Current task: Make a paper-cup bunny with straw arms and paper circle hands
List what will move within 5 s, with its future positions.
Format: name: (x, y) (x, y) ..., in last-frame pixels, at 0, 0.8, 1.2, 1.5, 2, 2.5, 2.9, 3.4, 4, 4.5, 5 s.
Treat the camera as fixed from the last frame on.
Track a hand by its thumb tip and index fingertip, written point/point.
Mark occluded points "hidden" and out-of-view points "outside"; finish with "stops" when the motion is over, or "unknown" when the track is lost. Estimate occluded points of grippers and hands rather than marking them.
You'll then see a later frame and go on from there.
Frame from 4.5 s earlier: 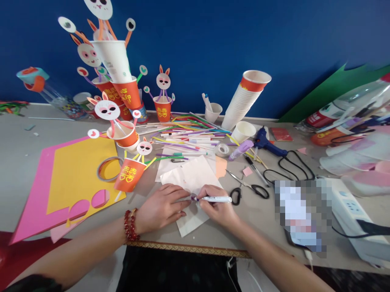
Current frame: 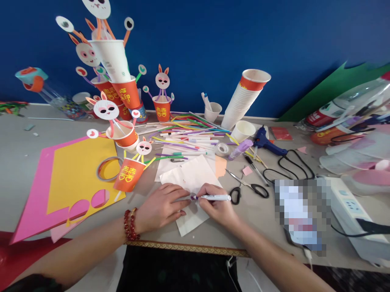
white marker with purple tip: (214, 197) (216, 197) (216, 197) (216, 197) (216, 197) (216, 197) (216, 197) (217, 197) (219, 193) (239, 189) (233, 192)
left hand: (185, 213)/(192, 203) (185, 213)/(192, 203) (184, 213)/(192, 203) (185, 213)/(192, 203) (185, 213)/(192, 202) (185, 213)/(192, 203) (185, 213)/(192, 203) (184, 213)/(192, 203) (185, 212)/(192, 203) (186, 214)/(193, 204) (199, 214)/(205, 203)
right hand: (202, 198)/(199, 200) (203, 199)/(200, 202) (203, 199)/(201, 202) (203, 199)/(201, 202) (204, 199)/(202, 202) (204, 199)/(202, 202) (204, 198)/(202, 202) (204, 197)/(203, 201) (204, 190)/(202, 194) (219, 188)/(217, 188) (217, 193)/(216, 195)

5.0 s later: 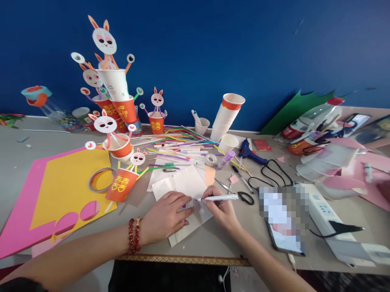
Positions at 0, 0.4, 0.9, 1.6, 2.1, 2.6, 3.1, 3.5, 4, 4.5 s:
white marker with purple tip: (219, 198) (216, 203) (215, 203) (217, 202) (217, 202) (214, 203) stops

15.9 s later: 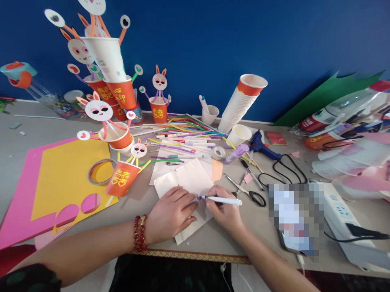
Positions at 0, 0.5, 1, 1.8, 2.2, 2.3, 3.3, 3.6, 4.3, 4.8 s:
white marker with purple tip: (222, 200) (222, 200) (221, 200) (221, 201) (225, 200) (226, 199) (226, 208) (221, 205) (211, 211) (211, 211)
left hand: (196, 218)/(200, 205) (196, 218)/(200, 205) (196, 218)/(200, 206) (197, 218)/(200, 205) (196, 219)/(200, 206) (196, 218)/(200, 205) (187, 209)/(190, 209) (181, 225)/(187, 215) stops
right hand: (210, 197)/(210, 203) (209, 199)/(208, 203) (209, 200)/(209, 204) (209, 200)/(209, 204) (210, 198)/(210, 202) (210, 198)/(211, 201) (209, 204)/(207, 203) (205, 207)/(206, 211) (196, 209)/(197, 213) (197, 208)/(198, 213)

